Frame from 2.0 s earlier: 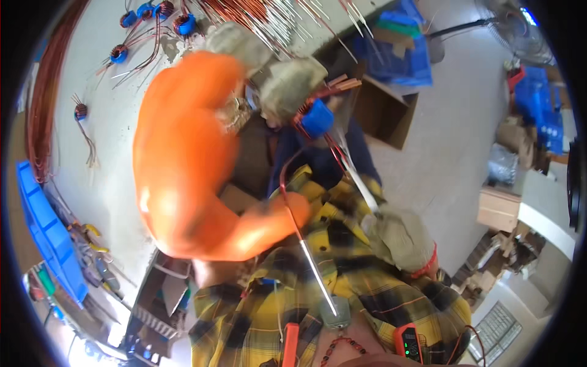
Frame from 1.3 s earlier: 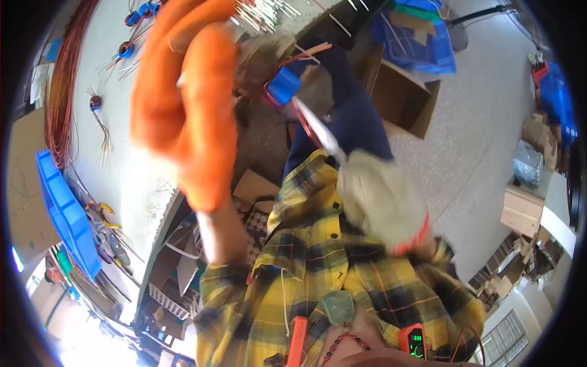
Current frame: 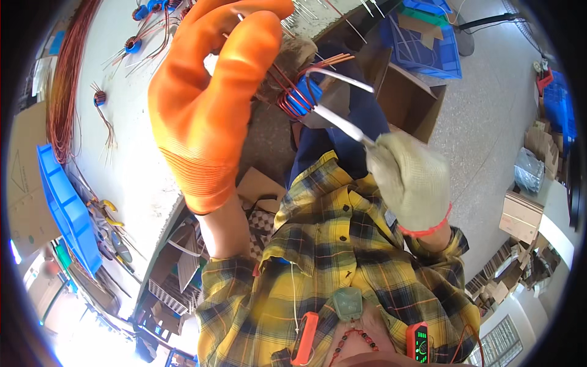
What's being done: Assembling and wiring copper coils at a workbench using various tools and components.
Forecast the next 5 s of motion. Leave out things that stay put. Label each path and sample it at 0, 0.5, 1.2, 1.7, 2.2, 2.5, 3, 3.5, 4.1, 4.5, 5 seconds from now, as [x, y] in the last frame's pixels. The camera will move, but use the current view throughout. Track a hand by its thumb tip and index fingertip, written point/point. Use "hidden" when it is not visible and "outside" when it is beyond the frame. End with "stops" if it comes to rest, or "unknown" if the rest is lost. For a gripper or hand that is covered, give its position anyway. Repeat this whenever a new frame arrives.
white hook tool with yellow handle: [343, 125] [340, 124] [335, 122] [341, 153] [329, 136] [320, 121] [365, 166] [362, 126] [494, 25] hidden [399, 73]
blue ring coil with copper wire: [301, 96] [301, 93] [301, 89] [288, 96] [294, 92] [296, 98] [289, 102] [303, 92] [362, 56] hidden hidden
left hand: [266, 22]/[269, 2] [368, 151]/[376, 111] [278, 9]/outside [428, 235]/[418, 218] [284, 21]/outside [254, 35]/[255, 17] [410, 223]/[413, 206] [300, 117]/[294, 72] [311, 107]/[288, 57] [222, 133]/[195, 113] [123, 50]/[123, 27]
right hand: [368, 157]/[373, 155] [353, 168]/[353, 150] [355, 154]/[362, 150] [348, 190]/[338, 186] [356, 179]/[353, 166] [344, 158]/[336, 156] [377, 203]/[365, 204] [386, 159]/[379, 168] [397, 66]/[401, 67] unknown

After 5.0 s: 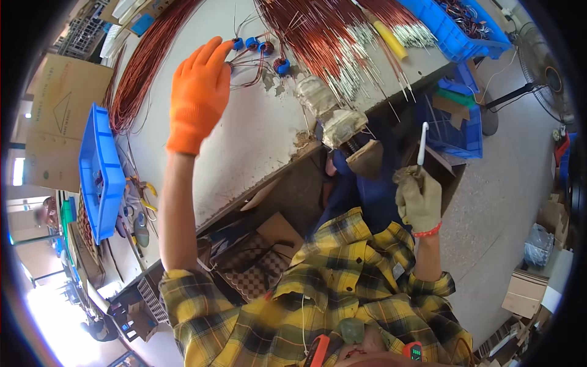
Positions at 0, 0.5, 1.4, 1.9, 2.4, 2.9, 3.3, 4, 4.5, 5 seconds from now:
white hook tool with yellow handle: [422, 147] [417, 160] [417, 164] [449, 169] [404, 151] [412, 100] [424, 111] [454, 157] [387, 137] [392, 139]
blue ring coil with copper wire: [266, 48] [239, 90] [261, 126] [236, 116] [299, 128] [359, 144] [338, 146] [348, 144] [351, 140] [364, 164]
blue ring coil with copper wire: [252, 43] [223, 91] [215, 101] stops
left hand: [226, 67]/[231, 50] [215, 134]/[215, 117] [273, 129]/[261, 102] [256, 120]/[226, 87] [346, 174]/[361, 162] [325, 207]/[297, 164] [337, 173]/[319, 132] [344, 172]/[334, 131] [319, 188]/[292, 155] [350, 148]/[353, 119]
right hand: [405, 174]/[399, 178] [394, 187]/[389, 189] [390, 189]/[385, 193] [402, 184]/[399, 186] [358, 180]/[373, 166] [380, 134]/[396, 132] [379, 141]/[390, 122] [386, 177]/[367, 175] [370, 173]/[365, 165] [370, 172]/[367, 159]

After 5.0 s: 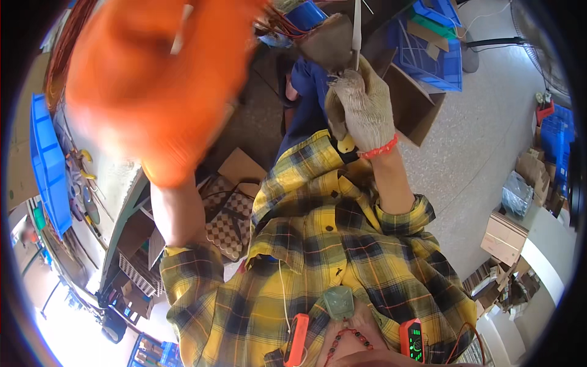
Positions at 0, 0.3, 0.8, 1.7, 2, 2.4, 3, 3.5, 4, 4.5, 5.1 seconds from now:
white hook tool with yellow handle: [357, 32] [352, 28] [339, 8] [359, 44] [352, 73] [328, 44] [377, 195] [369, 87] [350, 75] [349, 62] [376, 180]
blue ring coil with copper wire: [305, 17] [288, 14] [294, 18] [296, 14] [287, 20] [290, 15] [283, 13] [298, 10] [289, 12] [309, 28] [328, 3]
left hand: outside outside [201, 36]/[190, 8] [215, 53]/[192, 22] outside outside [144, 26]/outside [271, 36]/[239, 0] [175, 56]/outside outside [241, 62]/outside
right hand: [330, 73]/[324, 61] [327, 74]/[323, 70] [345, 82]/[323, 76] [354, 92]/[342, 99] [380, 123]/[387, 111] [361, 93]/[379, 86] [385, 207]/[380, 207] [385, 131]/[387, 124] [381, 120]/[382, 105] [364, 106]/[375, 100] [388, 189]/[382, 163]

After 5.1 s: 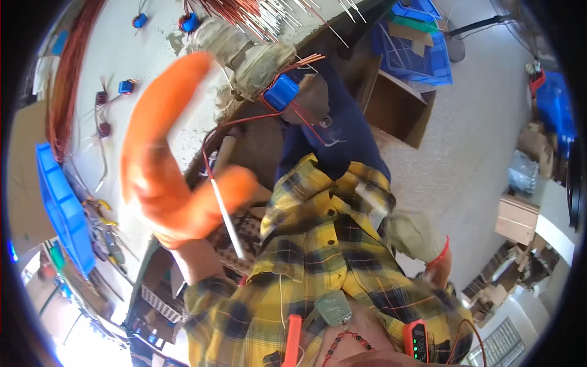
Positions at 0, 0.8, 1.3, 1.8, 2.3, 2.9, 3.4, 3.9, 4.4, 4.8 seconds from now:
white hook tool with yellow handle: [371, 198] [330, 157] [361, 149] [310, 126] [308, 127] [320, 141] [326, 148] [308, 121] [291, 112] [321, 152]
blue ring coil with copper wire: [280, 93] [280, 93] [268, 97] [258, 100] [266, 89] [266, 89] [266, 89] [261, 101] [270, 96] [275, 104]
left hand: [227, 158]/[186, 80] [213, 78]/[199, 31] [301, 123]/[324, 109] [231, 35]/[231, 15] [280, 80]/[242, 22] [402, 203]/[398, 174] [267, 119]/[217, 40] [229, 84]/[191, 17] [370, 111]/[239, 10] [305, 133]/[233, 40]
right hand: [382, 204]/[373, 182] [359, 203]/[358, 192] [381, 175]/[379, 186] [337, 155]/[345, 154] [343, 157]/[326, 145] [359, 195]/[348, 189] [345, 182]/[341, 183] [329, 153]/[335, 148] [315, 170]/[305, 164] [353, 158]/[322, 175]

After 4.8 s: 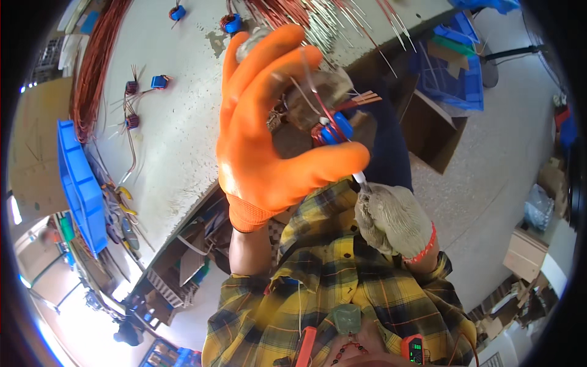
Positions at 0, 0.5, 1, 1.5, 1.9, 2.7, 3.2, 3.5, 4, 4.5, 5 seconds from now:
white hook tool with yellow handle: [359, 175] [354, 175] [378, 192] [373, 161] [380, 190] [382, 200] [367, 159] [373, 190] [378, 195] [386, 208] [346, 171]
blue ring coil with copper wire: [333, 129] [334, 133] [341, 141] [346, 138] [346, 138] [345, 145] [339, 138] [340, 137] [341, 139] [336, 143] [340, 131]
left hand: [359, 167]/[303, 52] [370, 174]/[304, 49] [362, 169]/[316, 59] [360, 161]/[315, 66] [363, 161]/[312, 69] [357, 167]/[319, 69] [360, 163]/[319, 70] [366, 165]/[322, 71] [366, 169]/[329, 79] [360, 182]/[339, 100] [350, 102]/[278, 15]
right hand: [388, 186]/[356, 199] [381, 189]/[354, 198] [395, 189]/[375, 210] [389, 189]/[364, 206] [395, 193]/[382, 238] [391, 216]/[382, 235] [380, 186]/[356, 199] [408, 203]/[379, 232] [389, 218]/[383, 248] [394, 232]/[394, 260] [367, 209]/[365, 203]

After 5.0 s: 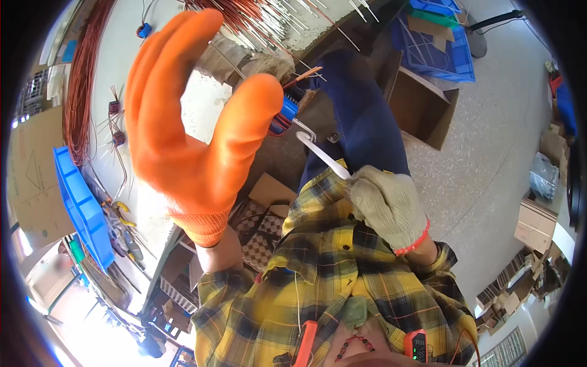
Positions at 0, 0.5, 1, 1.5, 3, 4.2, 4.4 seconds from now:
white hook tool with yellow handle: [326, 158] [311, 140] [402, 163] [332, 142] [340, 80] [428, 6] hidden
blue ring coil with copper wire: [283, 113] [290, 118] [282, 117] [258, 117] [255, 162] [299, 128] outside
left hand: [280, 80]/[208, 16] [227, 48]/[239, 31] [421, 252]/[422, 233] [283, 138]/[243, 90] [267, 213]/[180, 156] [248, 201]/[208, 146] [214, 167]/[184, 143]
right hand: [352, 195]/[350, 189] [332, 183]/[325, 172] [402, 195]/[393, 195] [363, 175]/[356, 170] [287, 203]/[290, 165] [330, 126]/[342, 97] outside

